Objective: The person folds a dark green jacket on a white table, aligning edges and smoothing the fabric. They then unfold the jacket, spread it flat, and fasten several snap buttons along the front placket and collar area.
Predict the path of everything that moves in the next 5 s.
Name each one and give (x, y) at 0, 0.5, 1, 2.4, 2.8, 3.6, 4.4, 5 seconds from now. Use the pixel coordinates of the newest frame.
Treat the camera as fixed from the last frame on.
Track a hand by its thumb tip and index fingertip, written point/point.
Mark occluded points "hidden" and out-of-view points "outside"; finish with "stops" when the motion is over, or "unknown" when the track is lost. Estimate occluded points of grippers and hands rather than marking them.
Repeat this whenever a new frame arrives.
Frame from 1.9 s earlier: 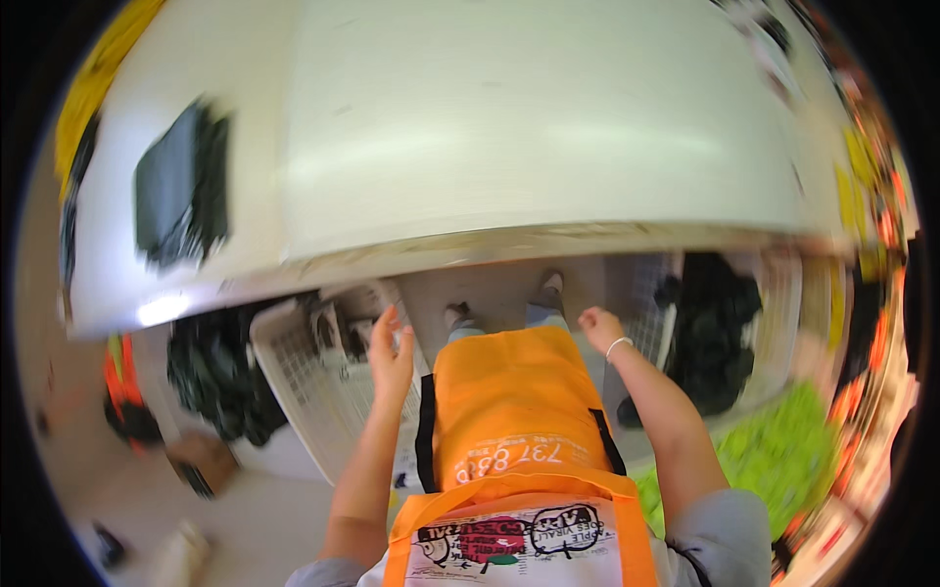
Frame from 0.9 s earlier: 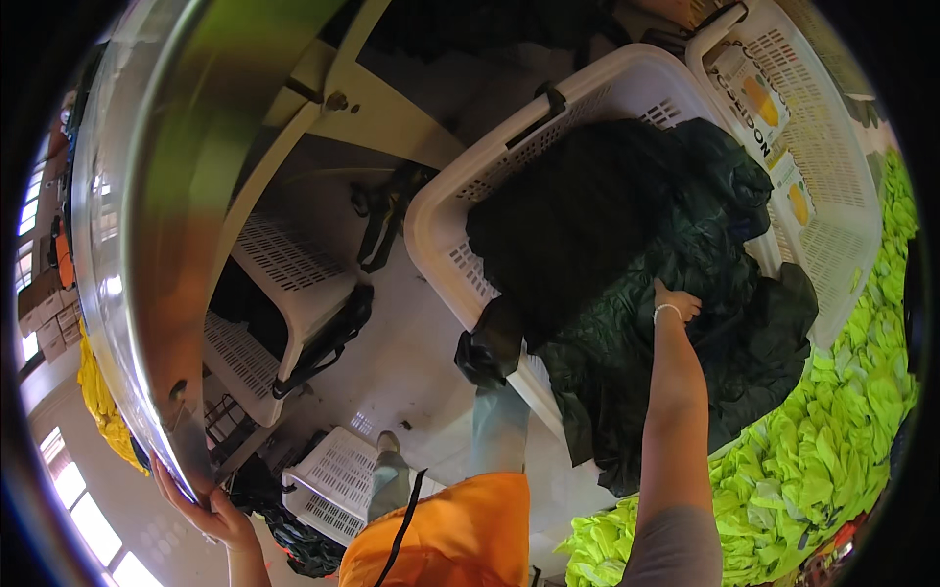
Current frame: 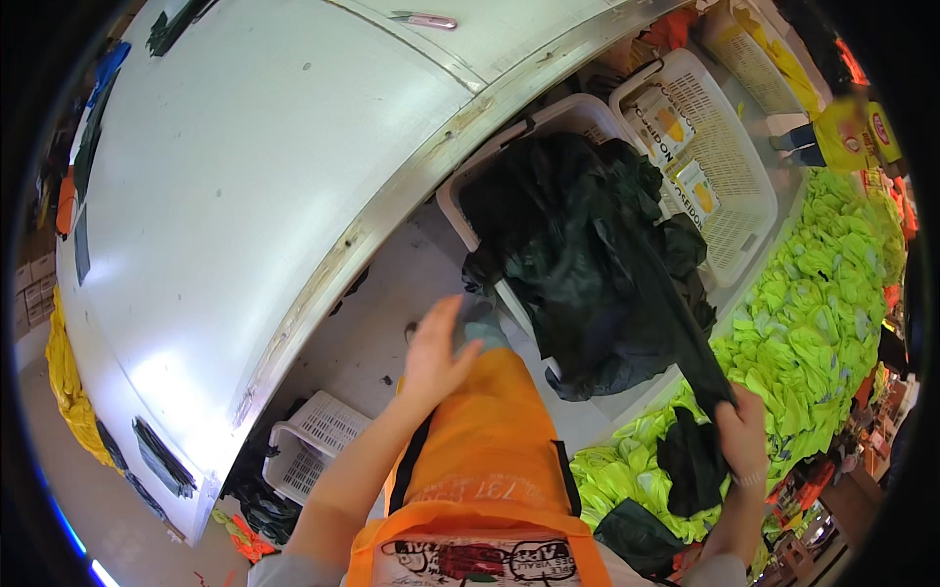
dark green jacket: (632, 293) (733, 403) (831, 420) (224, 531) (258, 565) (236, 525) (191, 526) outside
left hand: (476, 340)/(455, 296) (634, 344)/(613, 238) (724, 413)/(724, 341) (219, 505)/(199, 471) (255, 559)/(232, 543) (210, 544)/(201, 539) (166, 585)/(149, 575) (154, 576)/(141, 564)
right hand: (723, 403)/(713, 398) (848, 523)/(861, 498) unknown

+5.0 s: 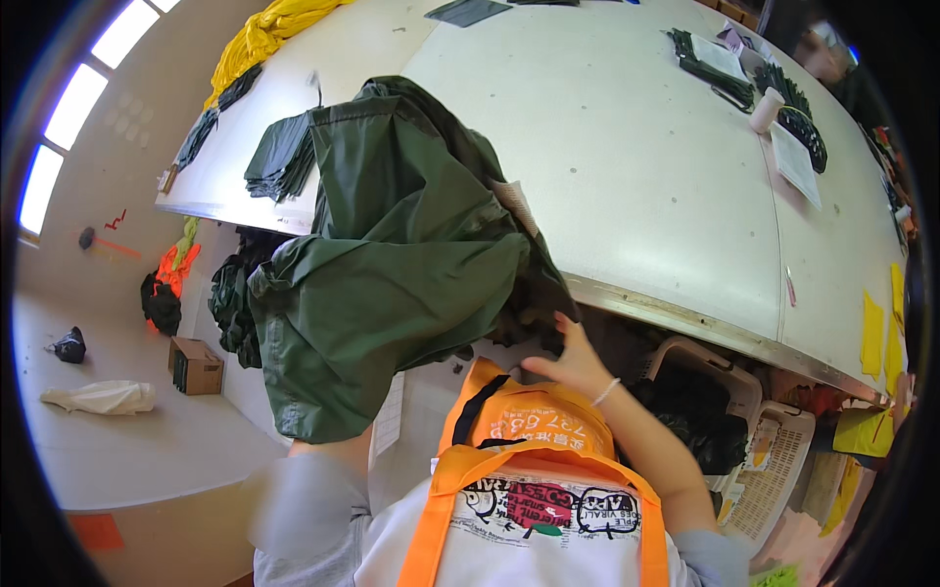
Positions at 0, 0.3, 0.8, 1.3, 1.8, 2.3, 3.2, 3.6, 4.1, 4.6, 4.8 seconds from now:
dark green jacket: (404, 257) (398, 276) (491, 105) (586, 177) (583, 174) (575, 196) (556, 169) (581, 169) (593, 166) (598, 185) (618, 164)
left hand: (398, 140)/(426, 116) (323, 160)/(334, 129) (306, 47)/(252, 46) (522, 84)/(491, 77) (519, 114)/(499, 105) (548, 209)/(552, 240) (601, 147)/(606, 151) (532, 159)/(520, 133) (532, 156)/(528, 139) (581, 234)/(592, 216) (624, 169)/(629, 155)
right hand: (528, 349)/(558, 304) (627, 283)/(622, 311) (838, 117)/(837, 117) (697, 123)/(701, 122) (668, 128)/(675, 126) (625, 172)/(624, 182) (577, 220)/(575, 229) (680, 201)/(666, 187) (666, 186)/(670, 184) (694, 194)/(698, 188) (781, 288)/(794, 281)

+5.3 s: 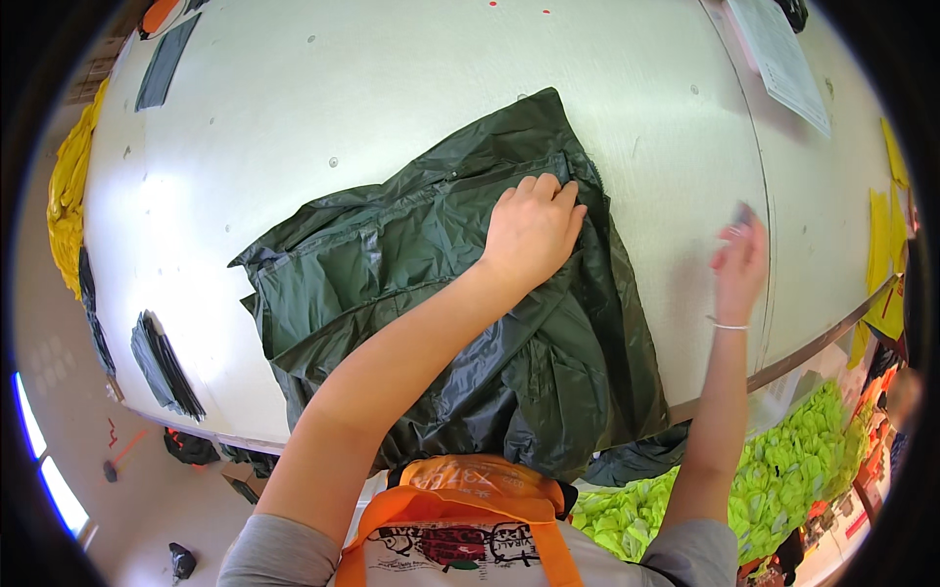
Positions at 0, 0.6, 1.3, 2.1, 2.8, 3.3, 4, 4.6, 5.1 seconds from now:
dark green jacket: (463, 301) (464, 292) (465, 290) (422, 335) (389, 351) (414, 343) (412, 351) (418, 347) (409, 344)
pink thread snips: (742, 223) (581, 191) (575, 163) (722, 216) (727, 235) stops
left hand: (580, 210)/(573, 191) (553, 158)/(550, 148) (548, 144)/(547, 141) (321, 450)/(312, 455) (396, 337)/(387, 301) (410, 328)/(406, 293) (422, 357)/(426, 338) (417, 335)/(412, 325) (408, 321)/(408, 300)
right hand: (736, 231)/(733, 213) (583, 204)/(586, 183) (578, 176)/(580, 162) (696, 222)/(699, 220) (438, 327)/(413, 304) (482, 382)/(452, 354) (444, 323)/(440, 305) (428, 302)/(437, 297) (421, 283)/(430, 275)

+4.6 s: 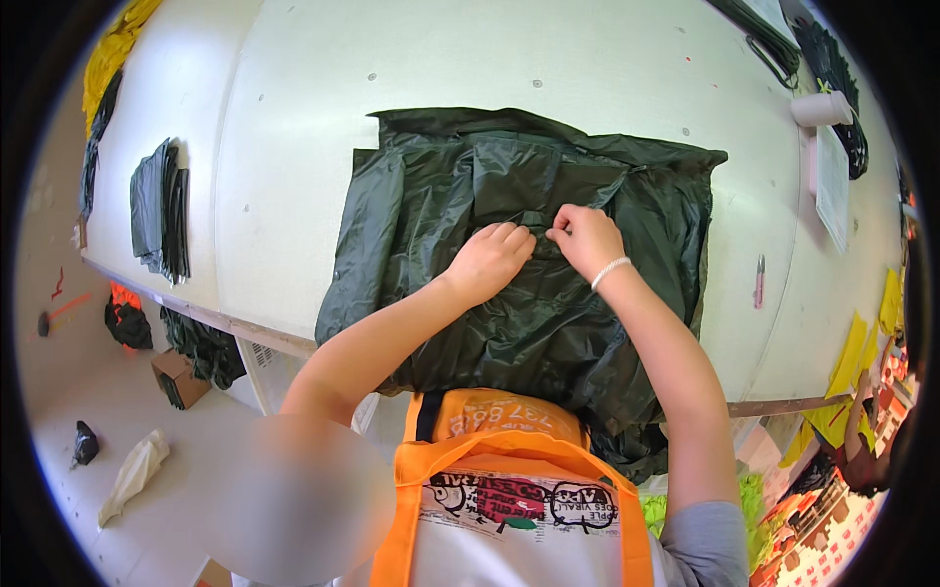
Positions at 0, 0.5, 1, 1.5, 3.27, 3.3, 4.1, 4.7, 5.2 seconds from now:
dark green jacket: (521, 271) (514, 266) (523, 258) (530, 261) (542, 248) (540, 245) (556, 248) (549, 258) (526, 274)
left hand: (525, 260)/(526, 249) (528, 243)/(541, 225) (530, 206)/(533, 188) (532, 180)/(532, 157) (614, 172)/(626, 141) (614, 171)/(625, 141) (618, 134)/(611, 135) (423, 127)/(412, 124) (415, 176)/(407, 183)
right hand: (550, 235)/(560, 234) (550, 218)/(559, 214) (548, 193)/(556, 193) (548, 174)/(549, 164) (641, 148)/(644, 136) (640, 149)/(643, 139) (643, 148)/(646, 142) (716, 189)/(727, 183) (744, 266)/(748, 261)

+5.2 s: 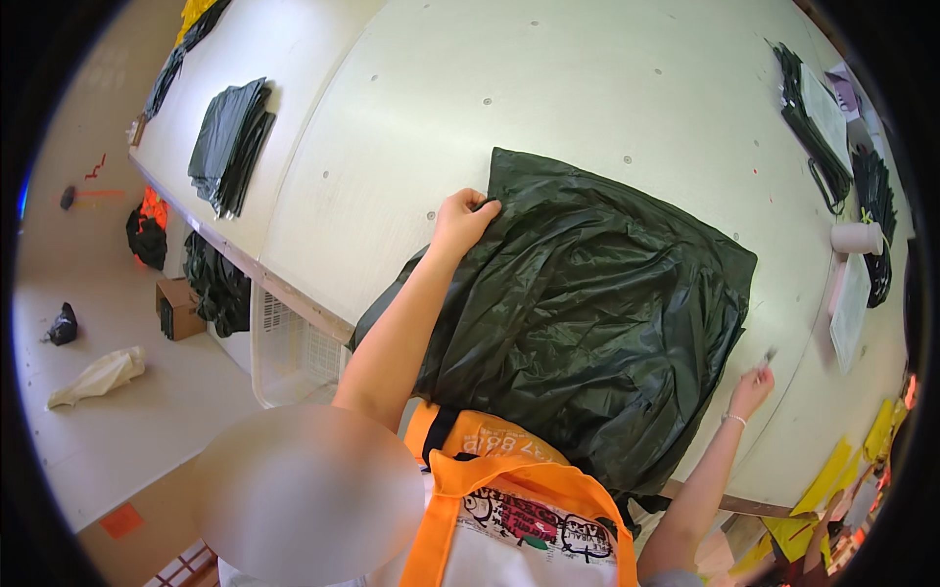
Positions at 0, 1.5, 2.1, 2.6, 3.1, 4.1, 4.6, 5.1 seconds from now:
dark green jacket: (566, 323) (497, 314) (492, 328) (504, 327) (498, 330) (650, 338) (666, 343) (660, 340)
pink thread snips: (767, 362) (451, 198) (418, 180) (475, 203) (472, 199) (763, 322) stops
left hand: (494, 206)/(484, 210) (488, 205)/(497, 196) (505, 209)/(498, 208) (499, 207)/(493, 200) (493, 207)/(487, 202) (741, 291)/(760, 280) (733, 294)/(742, 288) (729, 293)/(736, 286)
right hand: (751, 364)/(756, 360) (515, 207)/(514, 185) (478, 185)/(482, 167) (528, 213)/(531, 190) (519, 207)/(521, 190) (736, 303)/(737, 298) stops

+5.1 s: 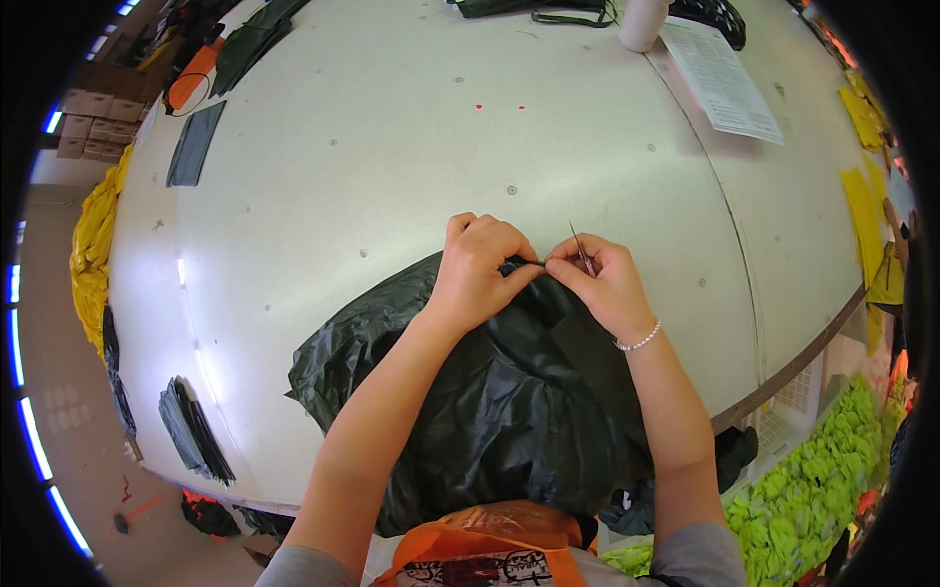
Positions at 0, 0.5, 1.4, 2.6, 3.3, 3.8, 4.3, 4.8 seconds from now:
dark green jacket: (477, 396) (473, 393) (471, 389) (438, 401) outside outside (302, 532) (390, 399)
pink thread snips: (583, 254) (563, 268) (557, 267) (732, 283) stops
left hand: (530, 268)/(522, 260) (533, 269)/(522, 263) (535, 268)/(525, 264) (488, 405)/(498, 391) outside unknown
right hand: (552, 264)/(553, 264) (569, 277)/(574, 279) (560, 272)/(563, 279) (542, 444)/(526, 442) (687, 579)/(689, 557) unknown

